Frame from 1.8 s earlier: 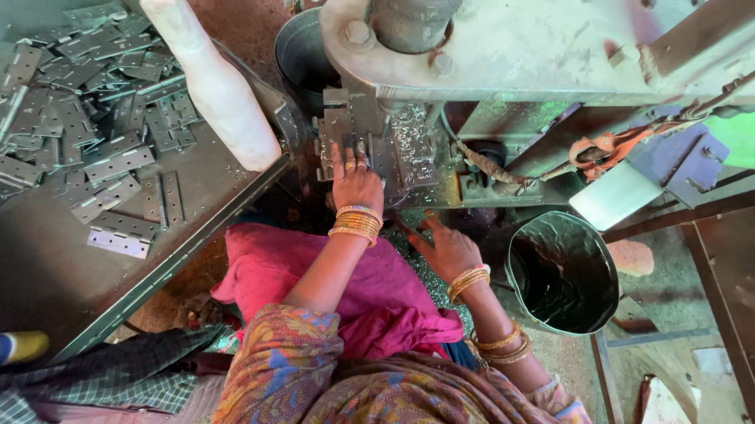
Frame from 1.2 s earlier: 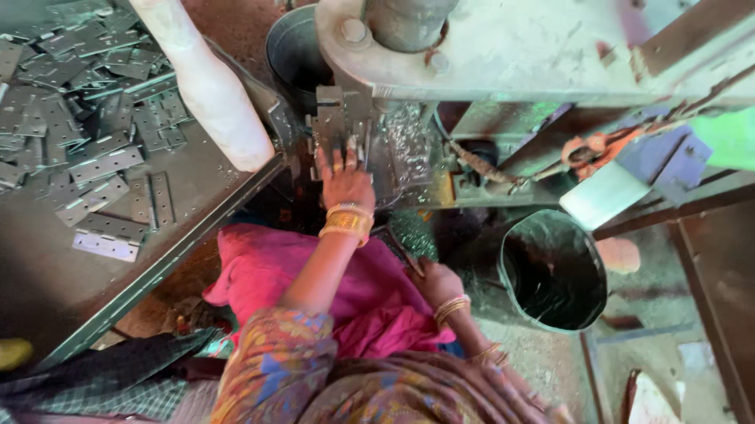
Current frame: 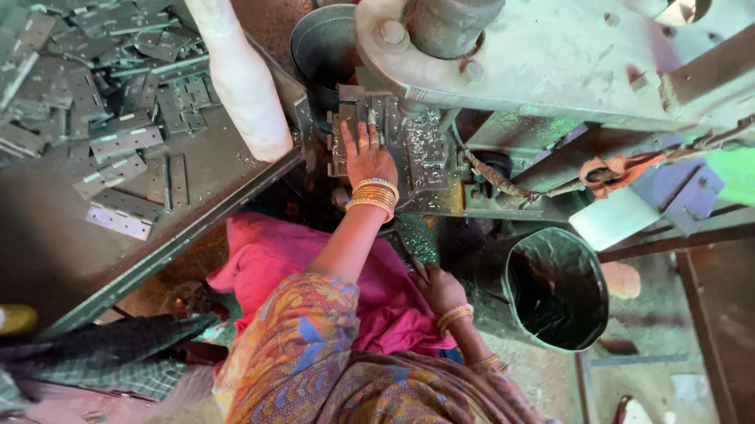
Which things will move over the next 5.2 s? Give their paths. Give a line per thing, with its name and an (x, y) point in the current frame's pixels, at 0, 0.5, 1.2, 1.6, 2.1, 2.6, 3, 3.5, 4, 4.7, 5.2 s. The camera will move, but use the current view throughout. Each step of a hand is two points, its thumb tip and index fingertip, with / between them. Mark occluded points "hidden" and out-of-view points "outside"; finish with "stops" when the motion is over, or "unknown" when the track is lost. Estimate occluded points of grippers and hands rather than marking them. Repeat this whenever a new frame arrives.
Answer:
metal machine lever handle: (408, 254) (416, 225) (409, 224) (410, 231) (409, 255) (408, 239) (410, 243) (407, 238) (410, 236) (399, 222) (404, 238)
steel butt hinge: (168, 181) (198, 167) (281, 165) (378, 175) (368, 164) (371, 144) (374, 139) (372, 129) (382, 181) (372, 170) (377, 163)
left hand: (384, 157)/(380, 152) (204, 167)/(178, 161) (273, 172)/(270, 157) (390, 199)/(381, 185) (384, 183)/(373, 174) (375, 167)/(373, 162) (374, 170)/(371, 160) (377, 153)/(376, 150) (381, 203)/(379, 181) (374, 190)/(376, 176) (378, 188)/(372, 186)
right hand: (412, 267)/(426, 269) (436, 231)/(449, 227) (427, 236)/(443, 237) (415, 249)/(431, 234) (414, 269)/(427, 270) (413, 262)/(430, 268) (412, 263)/(426, 267) (411, 268)/(417, 257) (426, 226)/(433, 224) (415, 233)/(428, 226) (413, 258)/(431, 261)

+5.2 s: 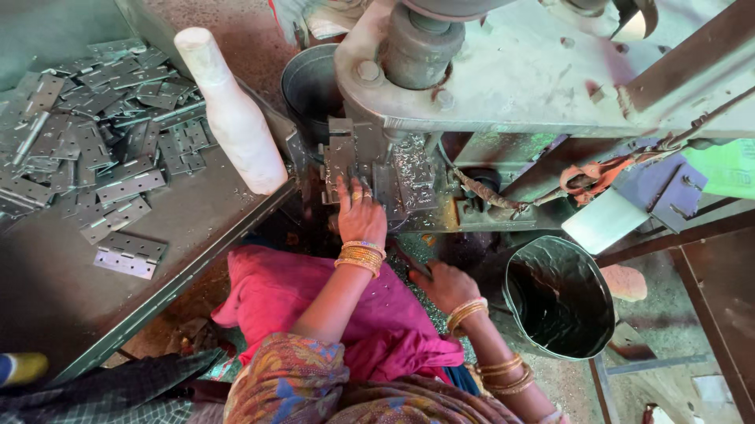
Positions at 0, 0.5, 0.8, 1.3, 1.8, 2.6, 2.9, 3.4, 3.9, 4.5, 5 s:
metal machine lever handle: (403, 258) (406, 255) (409, 264) (411, 257) (419, 255) (413, 245) (411, 245) (412, 247) (412, 247) (407, 250) (404, 248)
steel butt hinge: (370, 187) (365, 177) (362, 170) (360, 152) hidden hidden hidden hidden hidden hidden hidden
steel butt hinge: (130, 185) (130, 185) (130, 185) (130, 185) (130, 185) (193, 211) (194, 206) (195, 206) (178, 199) (343, 194) (368, 189)
steel butt hinge: (116, 219) (116, 219) (116, 219) (116, 219) (116, 219) (195, 224) (208, 220) stops
left hand: (374, 211)/(368, 209) (375, 192)/(368, 190) (369, 194)/(366, 190) (372, 181)/(368, 182) (297, 195)/(293, 185) (187, 212)/(195, 197) (191, 207)/(174, 197) (172, 204)/(173, 194) (170, 211)/(171, 211) (327, 200)/(329, 176) (372, 207)/(368, 205)
right hand: (414, 277)/(432, 279) (415, 280)/(433, 282) (413, 288)/(426, 287) (420, 279)/(433, 280) (449, 256)/(453, 247) (436, 253)/(445, 250) (430, 257)/(437, 249) (430, 256)/(437, 250) (431, 258)/(438, 251) (419, 267)/(431, 253) (416, 272)/(428, 259)

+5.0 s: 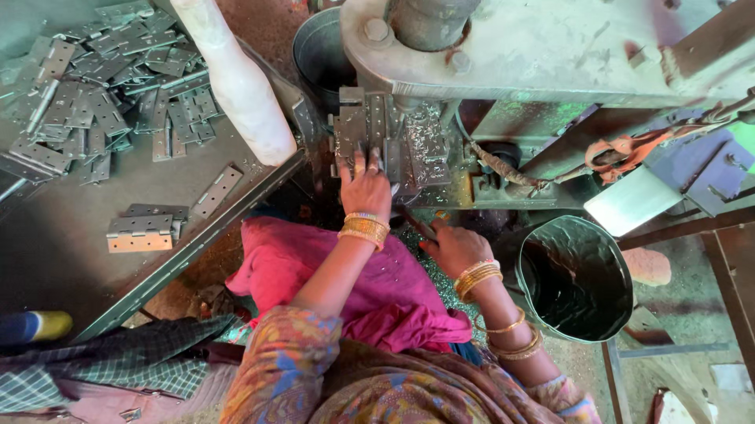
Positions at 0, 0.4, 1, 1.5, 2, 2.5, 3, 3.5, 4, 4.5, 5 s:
metal machine lever handle: (415, 224) (420, 240) (422, 251) (419, 246) (420, 232) (415, 227) (421, 227) (415, 226) (419, 248) (423, 253) (424, 252)
steel butt hinge: (380, 163) (377, 154) (381, 148) (377, 142) (378, 132) (382, 135) (389, 147) (380, 154) (378, 142) (375, 139) (374, 132)
left hand: (384, 181)/(380, 179) (385, 176)/(380, 169) (388, 169)/(386, 159) (385, 162)/(384, 155) (385, 155)/(381, 149) (387, 159)/(378, 149) (405, 156)/(401, 153) (386, 175)/(380, 174) (391, 167)/(383, 157) (384, 162)/(384, 149) (388, 151)/(385, 134)
right hand: (426, 248)/(440, 235) (427, 264)/(442, 263) (427, 259)/(440, 257) (421, 260)/(434, 262) (429, 253)/(445, 256) (432, 231)/(443, 222) (429, 218)/(439, 215) (425, 245)/(442, 233) (424, 260)/(441, 251) (422, 264)/(436, 265) (428, 268)/(438, 269)

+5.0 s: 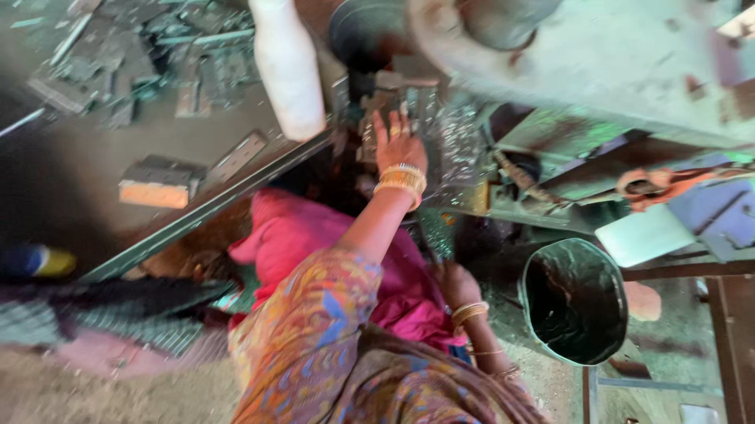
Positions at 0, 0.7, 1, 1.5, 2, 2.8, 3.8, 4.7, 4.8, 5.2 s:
metal machine lever handle: (428, 251) (441, 225) (437, 226) (427, 222) (427, 242) (426, 249) (424, 231) (423, 215) (422, 215) (426, 239)
steel butt hinge: (236, 158) (251, 135) (277, 127) (405, 166) (402, 150) (404, 141) (406, 126) (403, 167) (406, 151) (402, 146)
left hand: (412, 145)/(411, 127) (242, 138)/(242, 139) (273, 137)/(268, 132) (407, 186)/(403, 172) (403, 164)/(399, 152) (407, 160)/(404, 149) (411, 149)/(403, 136) (406, 188)/(397, 172) (403, 165)/(399, 161) (404, 170)/(398, 159)
right hand: (429, 267)/(439, 269) (467, 218)/(474, 217) (461, 219)/(467, 219) (436, 231)/(450, 224) (426, 252)/(442, 254) (425, 261)/(440, 264) (435, 249)/(447, 243) (435, 226)/(451, 214) (435, 229)/(452, 221) (428, 256)/(444, 260)

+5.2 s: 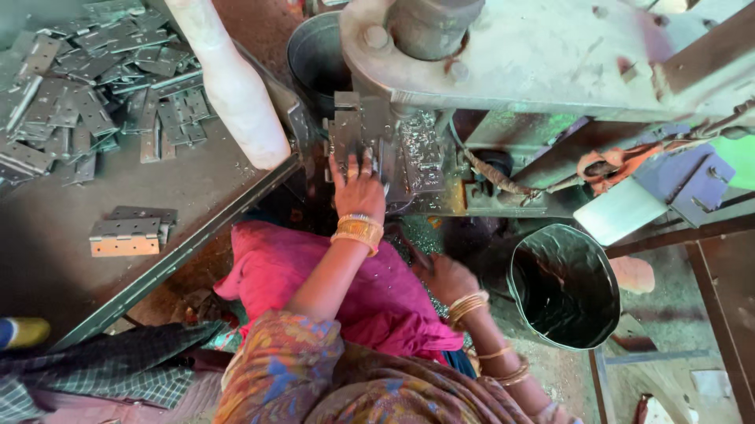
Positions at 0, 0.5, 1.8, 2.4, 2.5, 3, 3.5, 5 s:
metal machine lever handle: (412, 247) (411, 237) (425, 234) (422, 231) (421, 232) (414, 233) (414, 255) (410, 236)
steel butt hinge: (372, 160) (371, 141) hidden hidden hidden hidden hidden hidden
steel butt hinge: (125, 237) (125, 237) (158, 217) (165, 208) (169, 207) (382, 176) (372, 163) (368, 141)
left hand: (378, 183)/(372, 173) (375, 168)/(375, 154) (152, 230)/(147, 202) (149, 218)/(132, 207) (158, 217)/(138, 207) (404, 200)/(391, 180) (385, 181)/(374, 171) (375, 163)/(373, 160)
right hand: (416, 264)/(433, 265) (417, 262)/(435, 262) (451, 218)/(455, 212) (444, 220)/(450, 218) (440, 220)/(446, 216) (428, 229)/(437, 224) (411, 267)/(431, 271) (421, 260)/(437, 266)

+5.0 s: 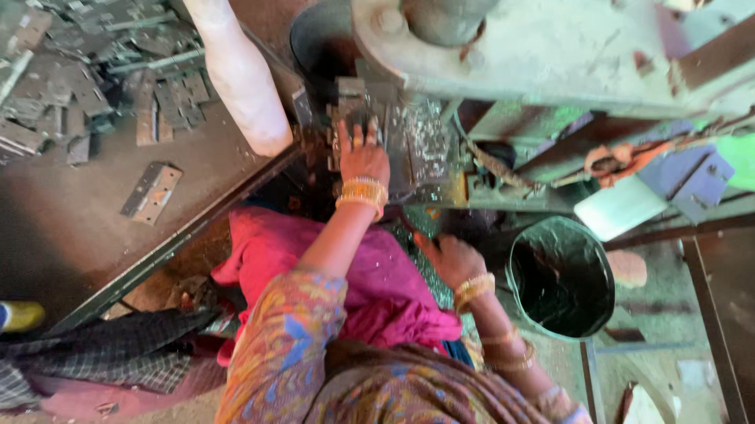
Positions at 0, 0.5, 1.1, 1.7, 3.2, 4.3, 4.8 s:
metal machine lever handle: (409, 226) (414, 249) (412, 222) (406, 215) (413, 239) (420, 237) (418, 221)
steel butt hinge: (370, 128) (375, 122) (393, 173) (374, 167) (376, 130) (359, 116) hidden
steel butt hinge: (151, 193) (151, 193) (151, 193) (151, 193) (151, 193) (151, 193) (171, 186)
left hand: (377, 152)/(375, 149) (381, 142)/(378, 137) (384, 197)/(384, 180) (372, 190)/(373, 184) (379, 156)/(376, 147) (382, 138)/(378, 118) (183, 190)/(143, 177)
right hand: (420, 250)/(436, 257) (420, 253)/(434, 256) (427, 216)/(435, 212) (414, 231)/(432, 224) (416, 249)/(432, 252) (427, 260)/(439, 250) (437, 233)/(450, 227)

